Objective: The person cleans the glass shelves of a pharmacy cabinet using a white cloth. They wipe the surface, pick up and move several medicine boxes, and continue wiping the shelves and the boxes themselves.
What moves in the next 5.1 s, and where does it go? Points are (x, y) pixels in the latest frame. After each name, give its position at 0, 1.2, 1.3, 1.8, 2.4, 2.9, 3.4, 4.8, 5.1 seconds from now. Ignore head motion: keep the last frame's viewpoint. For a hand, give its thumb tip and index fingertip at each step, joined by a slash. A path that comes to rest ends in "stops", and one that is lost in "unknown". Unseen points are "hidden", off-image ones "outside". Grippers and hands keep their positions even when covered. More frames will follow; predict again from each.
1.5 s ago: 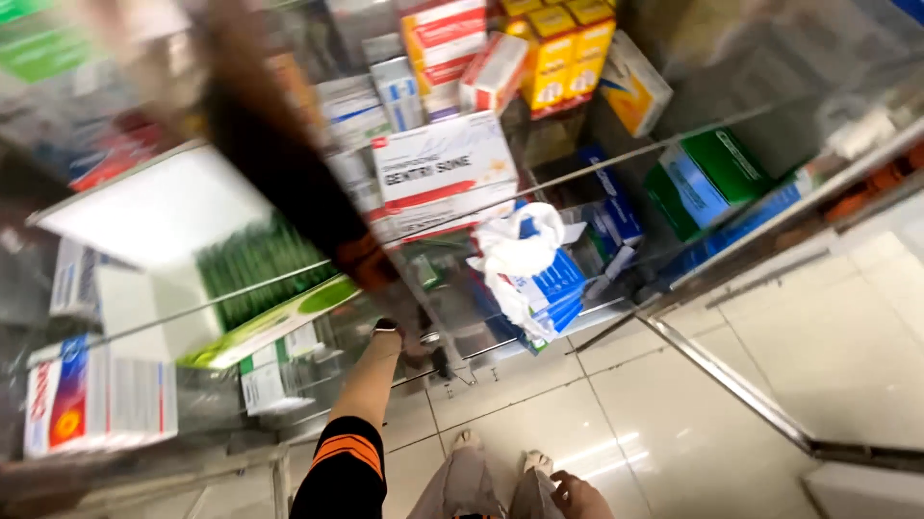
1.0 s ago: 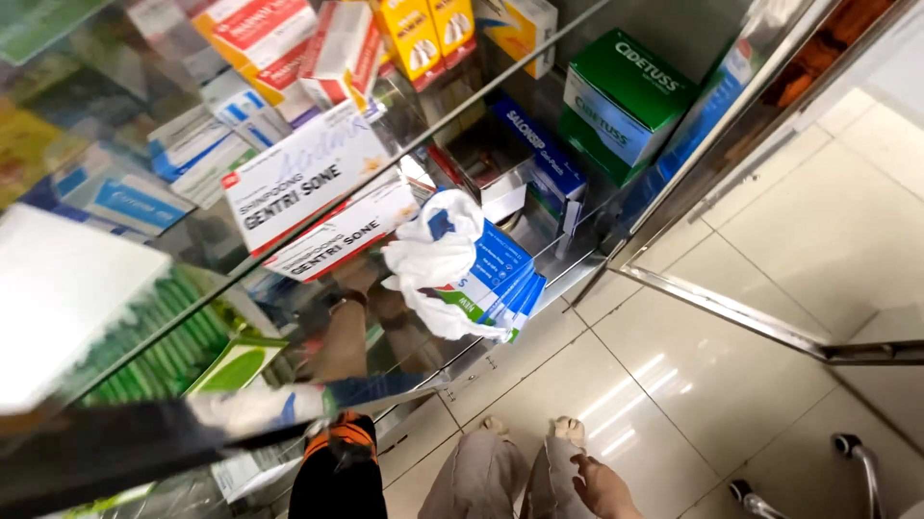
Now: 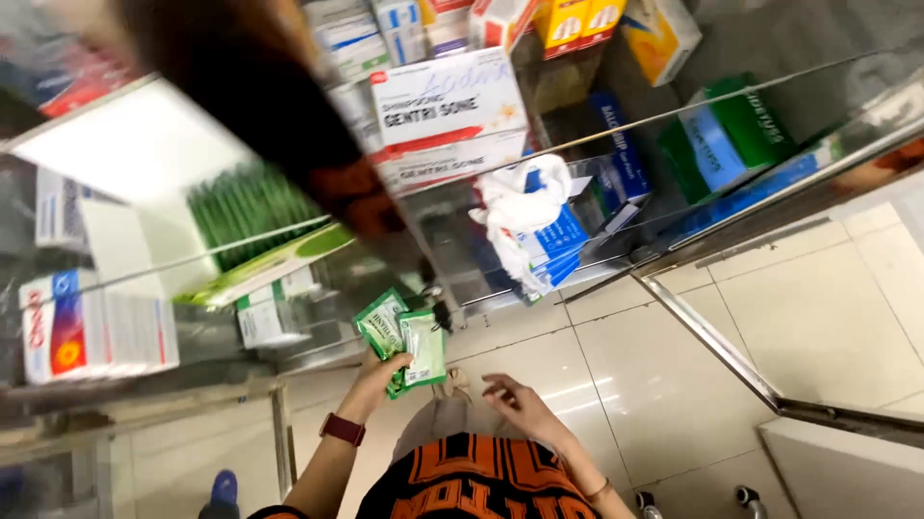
bunch of green sachets: (404, 340) (242, 441) (241, 443) (238, 441) (228, 400) (141, 464) (158, 450) (53, 290) (73, 284)
green sachet: hidden (135, 303) (113, 296) (135, 288) hidden hidden hidden hidden hidden
green sachet: hidden hidden hidden hidden hidden (193, 408) (86, 277) hidden hidden
left hand: (408, 354)/(395, 337) (270, 448)/(263, 407) (268, 447)/(261, 406) (264, 447)/(259, 407) (264, 414)/(248, 391) (191, 437)/(134, 423) (184, 432)/(158, 412) (126, 327)/(125, 321) (138, 329)/(145, 316)
right hand: (489, 402)/(486, 383) (147, 249)/(128, 250) (118, 243)/(105, 242) (107, 244)/(97, 251) (141, 455)/(96, 367) (238, 398)/(224, 386) (123, 317)/(97, 279) (185, 306)/(162, 298) (174, 301)/(135, 284)

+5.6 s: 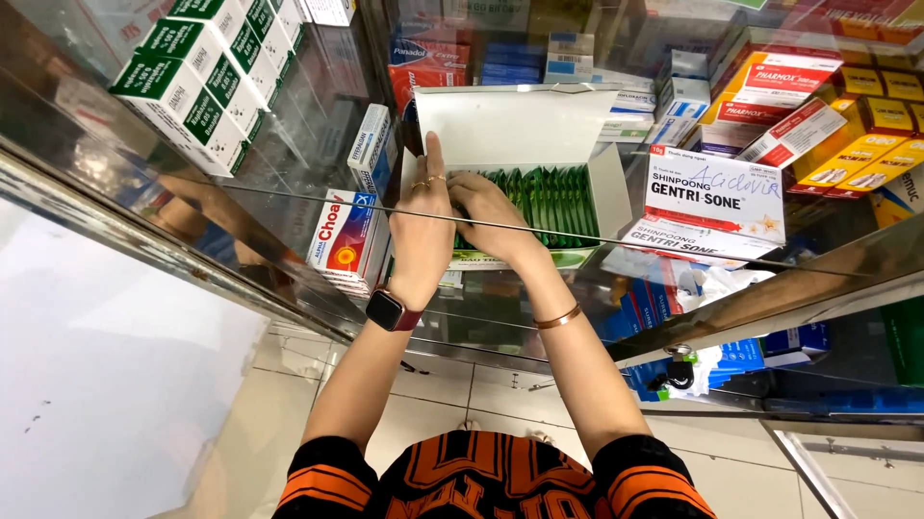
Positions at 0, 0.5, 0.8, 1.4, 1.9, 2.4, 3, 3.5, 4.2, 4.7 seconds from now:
green and white Bao Thanh box: (520, 185) (520, 185) (520, 185) (496, 188) (500, 184) (501, 214) stops
left hand: (435, 199)/(425, 138) (439, 201)/(427, 154) (442, 221)/(439, 198) (451, 225)/(430, 183) (453, 227)/(443, 214) (436, 209)/(406, 145) (441, 245)/(418, 225) (442, 250)/(423, 237) (479, 248)/(478, 235) (479, 247)/(476, 235)
right hand: (453, 219)/(447, 197) (456, 216)/(450, 196) (518, 207)/(518, 187) (574, 227)/(585, 204) (561, 227)/(557, 222) (593, 233)/(596, 221) (573, 242)/(580, 238) (573, 245)/(578, 245) stops

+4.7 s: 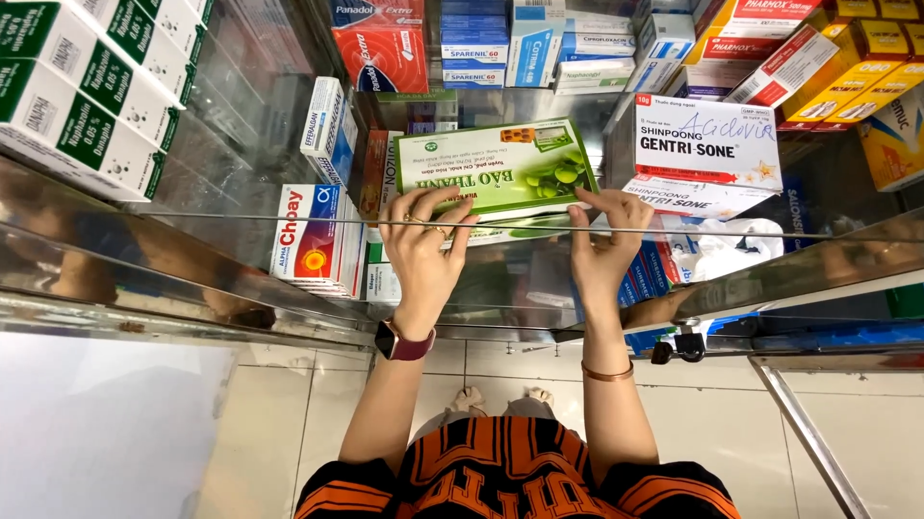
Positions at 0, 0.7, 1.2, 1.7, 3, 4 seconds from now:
green and white Bao Thanh box: (494, 179) (497, 175) (496, 173) (496, 175) (508, 255) (622, 461)
left hand: (472, 217)/(469, 205) (461, 221)/(456, 201) (460, 221)/(450, 205) (483, 225)/(501, 205) (472, 317)/(431, 263) (488, 432)/(499, 389)
right hand: (569, 208)/(579, 196) (512, 247)/(511, 235) (503, 252)/(490, 238) (545, 241)/(546, 224) (545, 321)/(581, 280) outside/(686, 479)

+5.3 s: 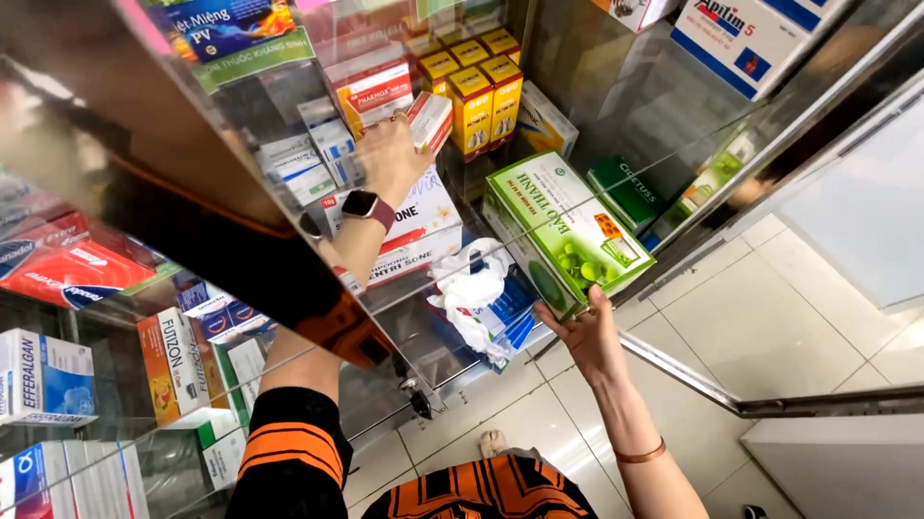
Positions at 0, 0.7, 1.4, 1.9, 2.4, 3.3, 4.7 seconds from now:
green and white Bao Thanh box: (566, 231) (530, 196) stops
white Gentri-Sone box: (411, 223) (411, 223) (411, 223) (411, 223) (411, 223) (278, 430) (354, 267)
red and white Pharmox box: (429, 123) (394, 142) hidden hidden (380, 128) stops
left hand: (430, 155)/(400, 125) (353, 137)/(350, 132) (372, 149)/(369, 134) (365, 111)/(393, 111) (380, 178)/(384, 167) (289, 498)/(226, 417) (376, 293)/(376, 273)
right hand: (594, 286)/(567, 278) (574, 269)/(573, 293) (525, 256)/(552, 252) (523, 254)/(554, 251) (527, 252)/(557, 250) (532, 259)/(542, 230) (577, 354)/(585, 322)

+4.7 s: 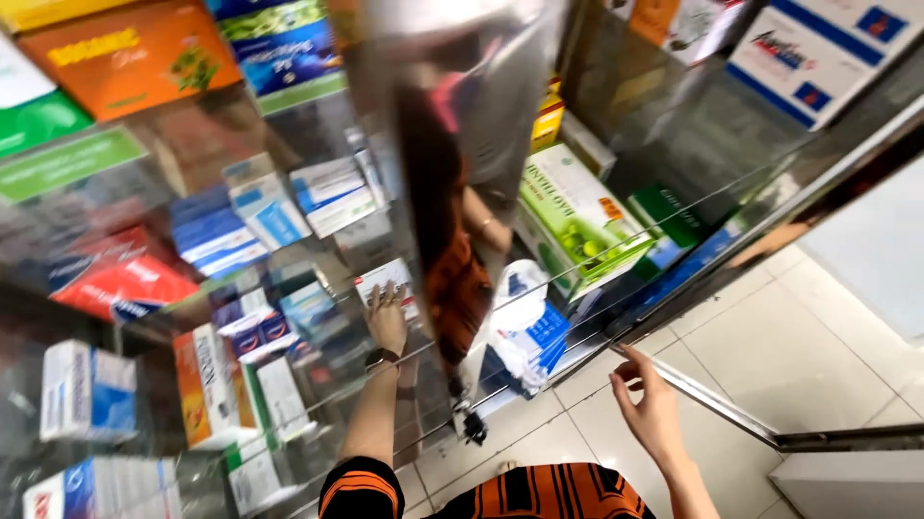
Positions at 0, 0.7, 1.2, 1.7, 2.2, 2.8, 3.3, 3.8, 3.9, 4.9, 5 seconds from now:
white cloth: (517, 306) (517, 306) (517, 306) (551, 385) (561, 393) (552, 374) (469, 362) (357, 346) stops
large blue Suremed carton: (540, 334) (540, 334) (540, 334) (540, 334) (500, 350) outside outside (231, 468) (218, 475) (250, 437) (243, 423)
left hand: (403, 312)/(403, 291) (413, 369)/(411, 360) (435, 436)/(426, 429) (480, 455)/(477, 443) (492, 375)/(472, 370) outside/(438, 513) outside (256, 406)/(235, 400) (253, 417)/(224, 411) (331, 438)/(324, 429) (332, 434)/(313, 429)
right hand: (613, 379)/(622, 347) (573, 378)/(588, 344) (492, 373)/(494, 302) (549, 377)/(555, 346) (543, 373)/(538, 352) (541, 326)/(548, 306) (438, 322)/(432, 294) (362, 410)/(301, 362) (359, 411)/(297, 366) (332, 355)/(277, 336) (313, 327)/(277, 302)

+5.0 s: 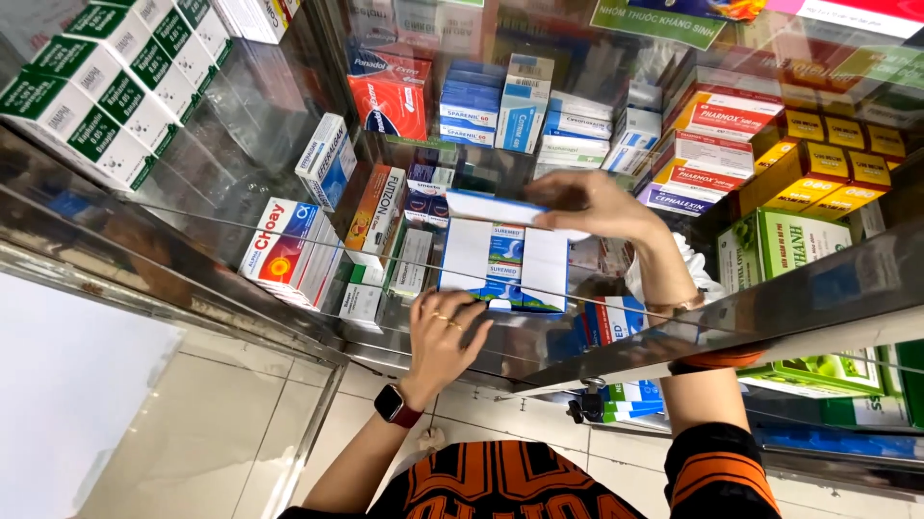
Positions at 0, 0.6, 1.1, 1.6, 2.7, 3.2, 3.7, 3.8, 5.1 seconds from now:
white cloth: (684, 268) (684, 268) (684, 268) (684, 268) (684, 268) (684, 268) (684, 268) (684, 268) (765, 435)
large blue Suremed carton: (504, 259) (492, 254) (517, 213) (584, 235) (540, 172) (410, 216) (442, 223) stops
bunch of small blue Suremed boxes: (505, 262) (491, 260) (517, 217) hidden (579, 261) stops
small blue Suremed box: hidden hidden hidden hidden (500, 265) (500, 265) (506, 303) (511, 299) (485, 337)
left hand: (485, 319)/(476, 304) (446, 259)/(440, 252) (482, 217)/(485, 208) (561, 279)/(604, 262) (485, 240)/(481, 216) (375, 262)/(388, 253) (399, 245)/(386, 241) (407, 259)/(346, 243) (456, 338)/(470, 314)
right hand: (543, 234)/(528, 194) (511, 283)/(536, 233) (547, 231)/(562, 205) (648, 246)/(611, 230) (572, 290)/(617, 255) (603, 445)/(580, 441) (466, 352)/(485, 305) (473, 355)/(488, 315) (737, 408)/(767, 392)

